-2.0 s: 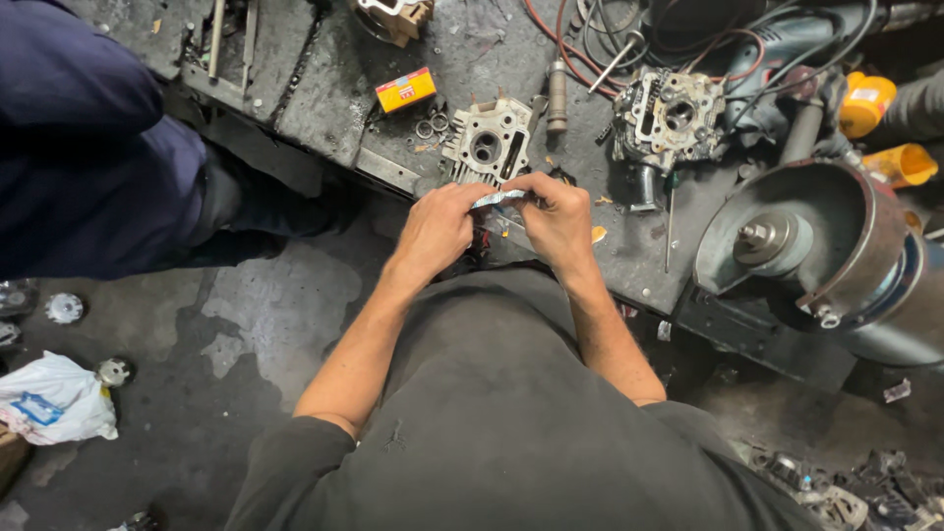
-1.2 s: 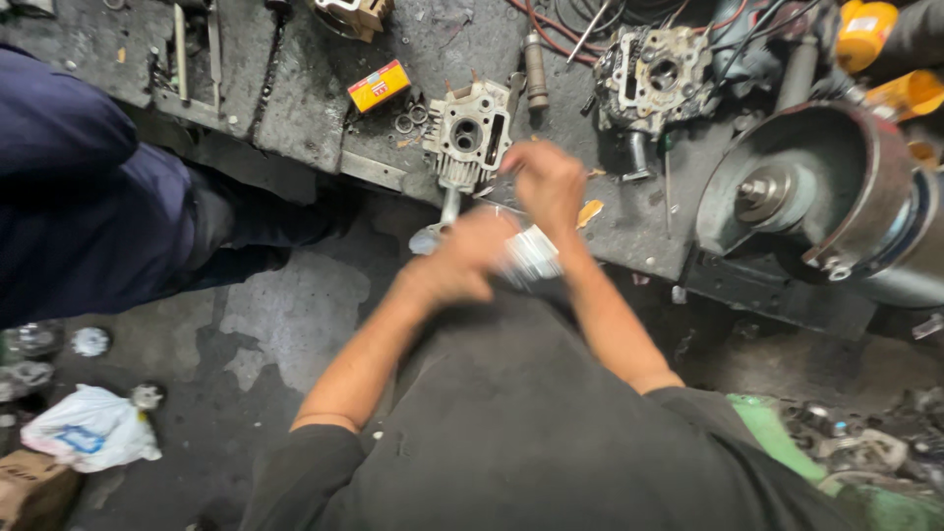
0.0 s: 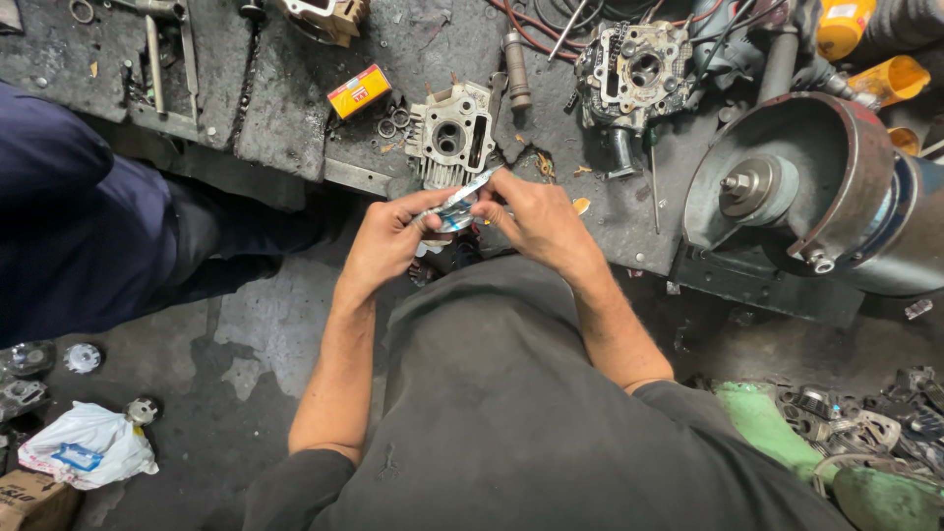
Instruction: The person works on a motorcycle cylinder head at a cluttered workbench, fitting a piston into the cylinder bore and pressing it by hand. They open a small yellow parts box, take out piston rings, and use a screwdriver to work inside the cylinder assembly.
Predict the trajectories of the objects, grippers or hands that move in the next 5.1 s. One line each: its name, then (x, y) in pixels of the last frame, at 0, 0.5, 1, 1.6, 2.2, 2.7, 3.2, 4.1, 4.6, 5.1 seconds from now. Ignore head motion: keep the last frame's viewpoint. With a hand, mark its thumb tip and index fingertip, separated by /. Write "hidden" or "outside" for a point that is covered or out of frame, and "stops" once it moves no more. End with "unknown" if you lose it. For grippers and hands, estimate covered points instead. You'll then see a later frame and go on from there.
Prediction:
finned cylinder head with intake pipe: (451, 134) (451, 134) (451, 134) (451, 134) (451, 138) (464, 176) stops
small blue and white packet: (462, 202) (388, 169) (368, 194) (340, 231) stops
small engine valve: hidden hidden hidden hidden (539, 182) (514, 194) (495, 174) (524, 151) (485, 91) (443, 25)
left hand: (443, 218)/(456, 190) (329, 197)/(356, 158) (450, 232)/(462, 199) (457, 223)/(455, 237) (453, 205)/(416, 163) (438, 226)/(418, 204) (431, 213)/(425, 201) (434, 213)/(423, 207) (437, 209)/(418, 207) (462, 224)/(413, 187)
right hand: (476, 209)/(490, 196) (529, 185)/(528, 190) (511, 204)/(498, 219) (460, 233)/(457, 208) (543, 161)/(553, 139) (511, 184)/(524, 176) (488, 166)/(500, 159) (520, 121)/(524, 99) unknown

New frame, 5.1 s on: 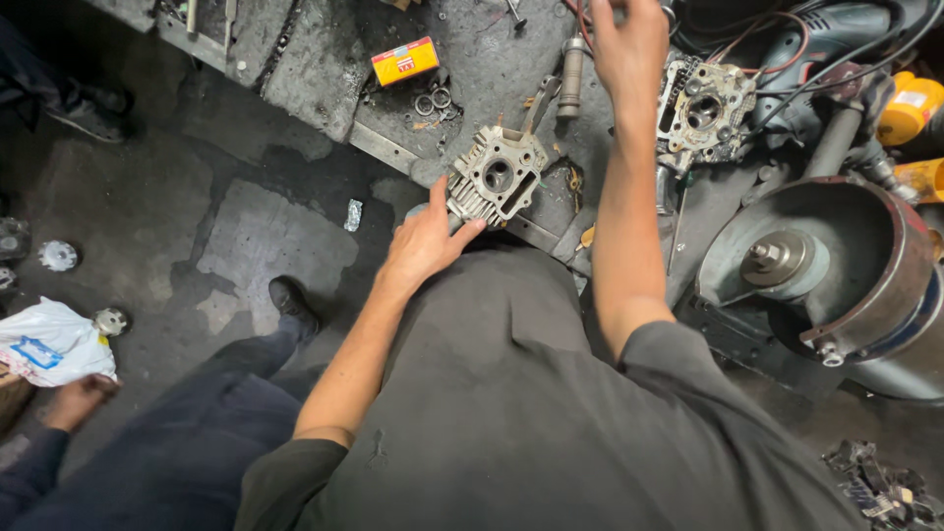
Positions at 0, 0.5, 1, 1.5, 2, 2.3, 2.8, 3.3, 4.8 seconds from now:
finned cylinder head with intake pipe: (497, 176) (510, 163) (474, 157) (477, 161) (482, 158) (487, 162) (478, 162) (474, 166) (483, 166)
green-handled screwdriver: (679, 221) (679, 221) (679, 221) (679, 221) (679, 221) (679, 221) (679, 221) (679, 221) (636, 248)
left hand: (480, 223)/(439, 173) (459, 176)/(476, 193) (433, 192)/(471, 225) (428, 199)/(423, 211) (477, 184)/(459, 127) (497, 161)/(495, 124) (475, 135)/(481, 120) (448, 156)/(450, 132) (458, 180)/(455, 177)
right hand: outside (568, 179)/(558, 166) (566, 183)/(554, 173) (519, 189)/(506, 179) (524, 205)/(513, 194) (660, 216)/(662, 207) (668, 233)/(676, 233) (578, 324)/(583, 316) (642, 254)/(595, 231)

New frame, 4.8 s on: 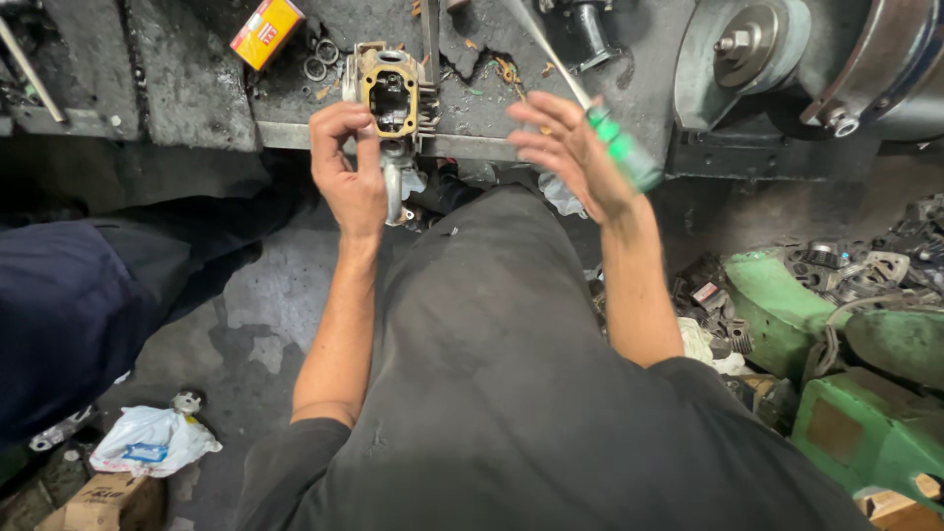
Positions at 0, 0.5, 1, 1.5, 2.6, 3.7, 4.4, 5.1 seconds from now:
finned cylinder head with intake pipe: (389, 97) (390, 97) (395, 93) (436, 93) (441, 103) stops
green-handled screwdriver: (587, 106) (505, 121) (517, 107) (509, 136) (480, 139) (477, 138) (469, 133) (475, 141)
left hand: (370, 126)/(364, 124) (413, 183)/(346, 137) (433, 171)/(442, 175) (450, 152)/(434, 123) (461, 158)/(395, 71) stops
right hand: (599, 109)/(541, 110) (499, 137)/(486, 119) (509, 135)/(498, 95) (513, 149)/(508, 122) (495, 151)/(490, 137) (495, 155)/(493, 148) (475, 135)/(473, 131) (492, 156)/(491, 150)

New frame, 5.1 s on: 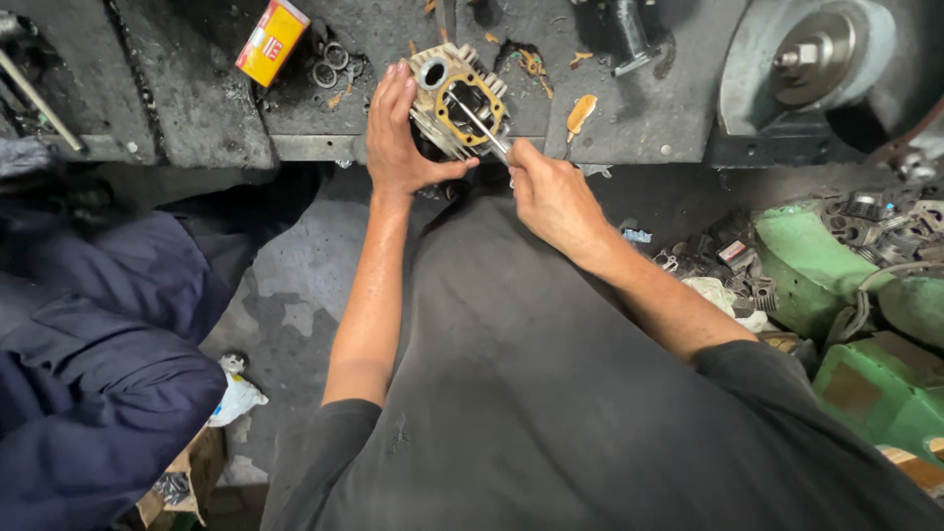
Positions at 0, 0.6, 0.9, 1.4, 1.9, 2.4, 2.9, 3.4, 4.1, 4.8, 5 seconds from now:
finned cylinder head with intake pipe: (460, 106) (458, 106) (459, 106) (459, 106) (459, 108) (460, 108) (408, 115) (406, 62) (409, 77) stops
green-handled screwdriver: (499, 148) (495, 142) (504, 151) (499, 145) (501, 147) (603, 93) (620, 78) (544, 56) (531, 84) (505, 113) (529, 103)
left hand: (481, 156)/(410, 79) (481, 161)/(413, 83) (482, 163)/(411, 84) (483, 164)/(414, 82) (479, 161)/(415, 84) (441, 133)/(514, 82) (418, 126)/(367, 27) (458, 44)/(380, 17) (437, 115)/(377, 45) (431, 130)/(386, 29) (429, 123)/(394, 39)
right hand: (517, 169)/(516, 162) (504, 154)/(506, 143) (524, 181)/(517, 165) (519, 173)/(512, 160) (508, 162)/(500, 171) (611, 121)/(596, 126) (617, 97)/(601, 104) (548, 65)/(537, 68) (547, 116)/(538, 115) (521, 133)/(518, 120) (543, 127)/(542, 115)

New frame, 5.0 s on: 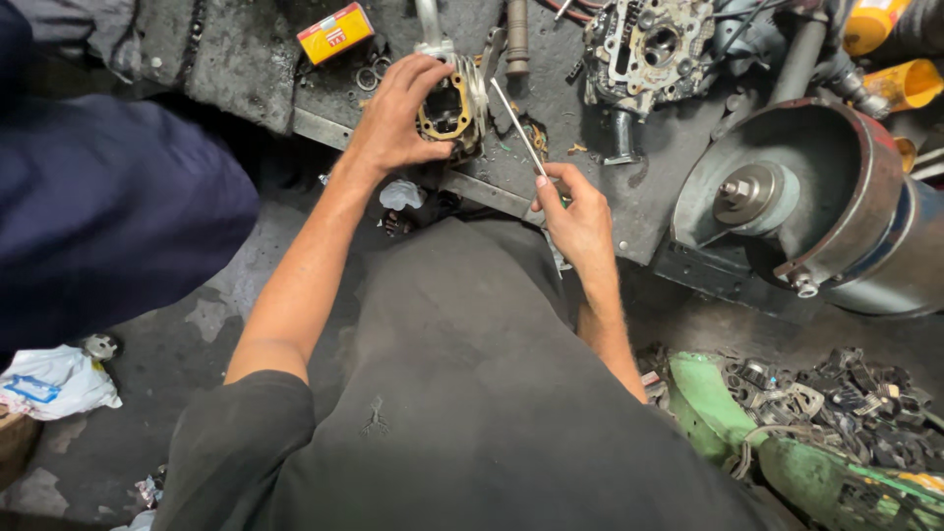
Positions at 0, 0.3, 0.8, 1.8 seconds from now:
finned cylinder head with intake pipe: (447, 106) (461, 117) (465, 127) (458, 124)
green-handled screwdriver: (534, 158) (529, 170) (494, 170) (487, 170)
left hand: (444, 148)/(446, 69) (469, 159)/(445, 79) (482, 182)/(425, 89) (482, 181)/(423, 92)
right hand: (540, 179)/(540, 172) (537, 191)/(536, 181) (503, 185)/(505, 173) (500, 183)/(501, 190)

